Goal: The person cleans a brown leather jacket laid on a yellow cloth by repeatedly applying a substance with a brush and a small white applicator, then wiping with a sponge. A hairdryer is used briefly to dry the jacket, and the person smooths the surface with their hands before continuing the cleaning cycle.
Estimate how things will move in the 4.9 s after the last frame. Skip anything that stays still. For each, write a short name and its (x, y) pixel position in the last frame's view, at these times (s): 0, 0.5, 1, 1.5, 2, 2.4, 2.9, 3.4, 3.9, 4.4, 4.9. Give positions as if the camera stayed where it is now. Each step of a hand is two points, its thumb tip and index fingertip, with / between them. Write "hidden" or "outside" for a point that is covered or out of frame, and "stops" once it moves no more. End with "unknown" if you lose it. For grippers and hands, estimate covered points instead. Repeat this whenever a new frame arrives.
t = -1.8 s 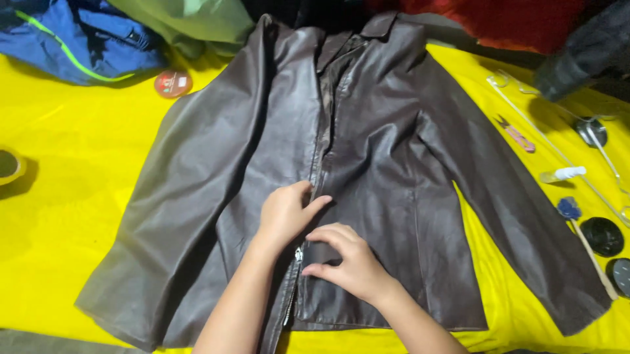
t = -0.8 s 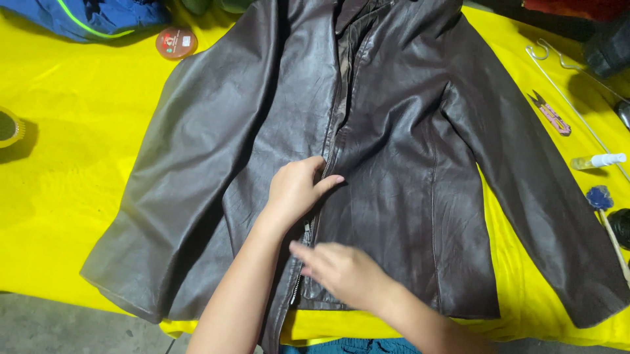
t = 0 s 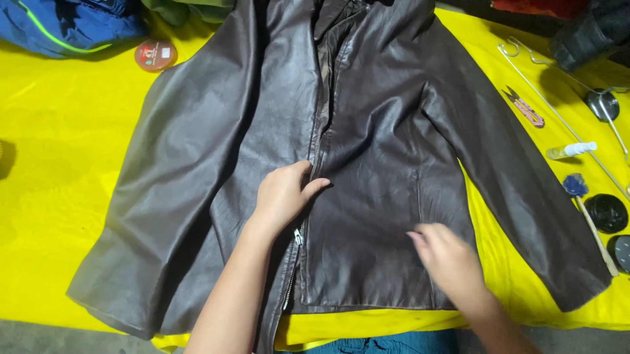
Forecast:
dark brown sponge: hidden hidden (480, 276) (489, 280) (498, 285) (494, 276) (490, 265) (485, 254) (556, 237) outside (601, 173)
right hand: (413, 241)/(418, 233) (340, 240)/(344, 232) (484, 264)/(493, 269) (336, 274)/(345, 267) (472, 272)/(478, 270) (412, 268)/(428, 274) (362, 219)/(369, 211) (487, 241)/(504, 248) (426, 250)/(442, 252) outside (604, 173)/(617, 171)

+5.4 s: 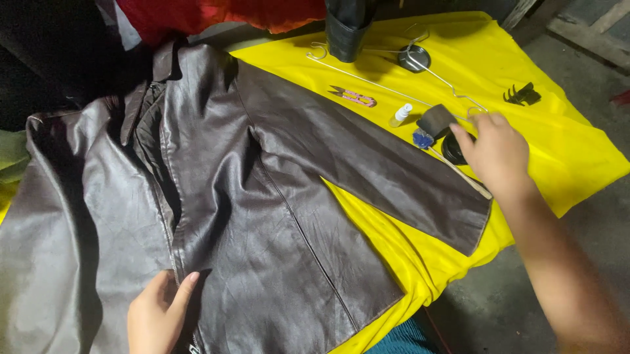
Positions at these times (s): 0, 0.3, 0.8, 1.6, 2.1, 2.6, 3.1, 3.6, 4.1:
wooden-handled brush with blue cloth head: (453, 166) (452, 171) (496, 176) (432, 218) (301, 327) (308, 335) (388, 291) outside (430, 291)
right hand: (454, 130)/(468, 129) (458, 182)/(471, 185) (504, 184)/(493, 164) (447, 258)/(439, 230) outside/(305, 322) outside/(316, 326) (399, 323)/(391, 286) outside (440, 314)/(434, 288)

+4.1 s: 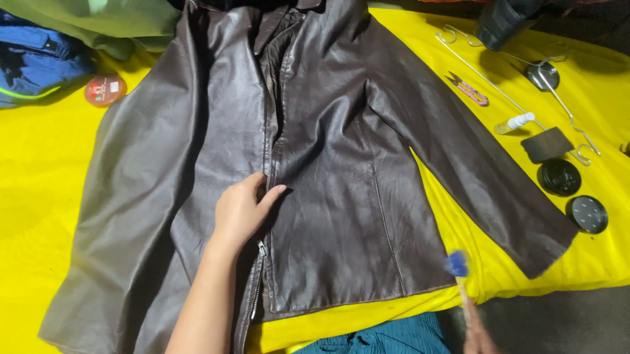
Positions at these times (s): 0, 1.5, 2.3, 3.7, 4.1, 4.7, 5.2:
wooden-handled brush with blue cloth head: (466, 300) (407, 305) (387, 304) (372, 288) (369, 285) (357, 278) (360, 284)
left hand: (283, 187)/(256, 200) (316, 228)/(299, 184) (342, 283)/(355, 259) (338, 243)/(335, 259) (337, 255)/(350, 241) (335, 260)/(333, 255) (337, 266)/(334, 260)
right hand: (468, 325)/(469, 300) (422, 342)/(412, 312) (410, 349)/(399, 311) (387, 316)/(374, 287) (385, 313)/(369, 282) (370, 302)/(351, 270) (368, 294)/(350, 267)

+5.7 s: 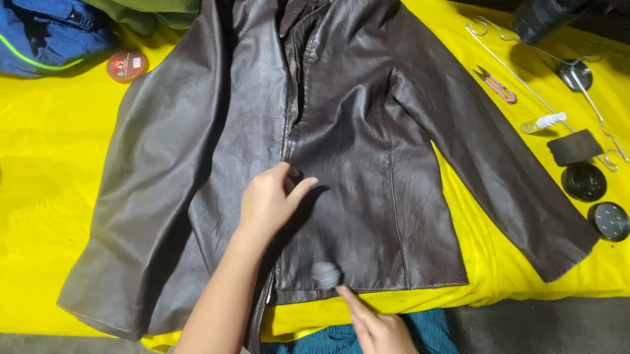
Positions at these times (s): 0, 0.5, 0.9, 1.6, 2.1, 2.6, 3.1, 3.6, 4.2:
wooden-handled brush with blue cloth head: (351, 300) (462, 309) (412, 312) (554, 243) (561, 190) (556, 196) (552, 202) stops
small spray bottle with white top: (543, 123) (543, 123) (543, 123) (543, 123) (543, 123) (534, 115) (473, 100) (292, 237) (337, 235)
left hand: (314, 181)/(296, 181) (312, 178)/(300, 181) (308, 176)/(299, 181) (288, 167)/(271, 161) (287, 167)/(272, 159) (292, 164)/(282, 162) (297, 163)/(287, 162) stops
right hand: (358, 318)/(346, 285) (459, 334)/(460, 301) (419, 339)/(409, 307) (555, 269)/(558, 262) (578, 180)/(612, 162) (528, 112)/(543, 100) (460, 109)/(452, 111) (283, 239)/(300, 236) (327, 235)/(343, 235)

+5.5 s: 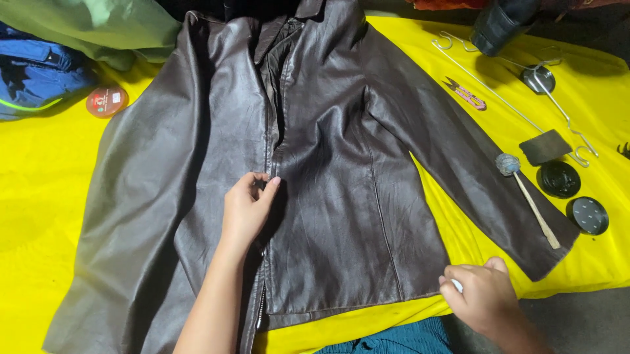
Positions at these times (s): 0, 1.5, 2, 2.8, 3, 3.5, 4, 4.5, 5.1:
dark brown sponge: (545, 148) (545, 148) (545, 148) (545, 148) (545, 148) (546, 147) (546, 146) (546, 146) (321, 215)
small spray bottle with white top: (459, 286) (397, 268) (451, 263) (295, 276) (351, 258) (527, 137) (514, 127) stops
left hand: (276, 181)/(271, 184) (274, 180)/(269, 184) (275, 181)/(270, 183) (277, 180)/(270, 183) (278, 181)/(270, 183) (278, 184)/(270, 185) (275, 184)/(268, 183) (275, 183)/(269, 182) (288, 188)/(274, 184)
right hand: (443, 280)/(452, 287) (383, 264)/(394, 268) (436, 256)/(448, 266) (280, 280)/(299, 275) (334, 262)/(345, 262) (533, 123)/(527, 138) (513, 112)/(533, 114) (550, 140)/(568, 120) (330, 227)/(321, 204)

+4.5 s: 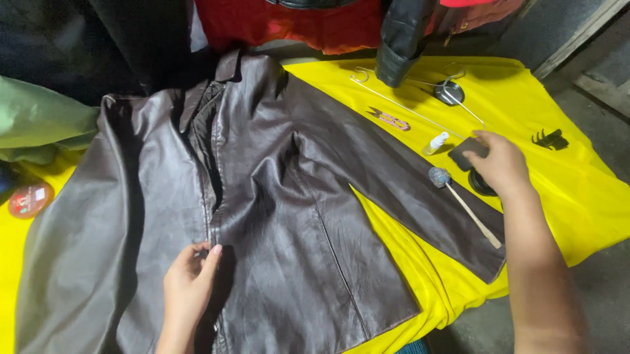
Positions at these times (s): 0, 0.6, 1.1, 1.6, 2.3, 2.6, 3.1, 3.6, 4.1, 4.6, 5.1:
dark brown sponge: (469, 153) (242, 294) (309, 298) (317, 280) (414, 282) (273, 320) (350, 309) (394, 283) outside outside outside
left hand: (219, 250)/(214, 250) (231, 254)/(219, 251) (234, 262)/(211, 266) (236, 263)/(215, 252) (237, 264)/(216, 248) (236, 264)/(216, 248) (235, 264)/(215, 251) (242, 272)/(228, 247) (244, 314)/(217, 239) (248, 310)/(224, 242) (250, 314)/(223, 242)
right hand: (465, 152)/(476, 131) (266, 296)/(250, 276) (337, 293)/(308, 294) (337, 290)/(323, 270) (435, 285)/(411, 276) (304, 326)/(290, 312) (385, 314)/(362, 312) (419, 282)/(398, 272) outside/(264, 323) outside/(248, 346) outside/(253, 344)

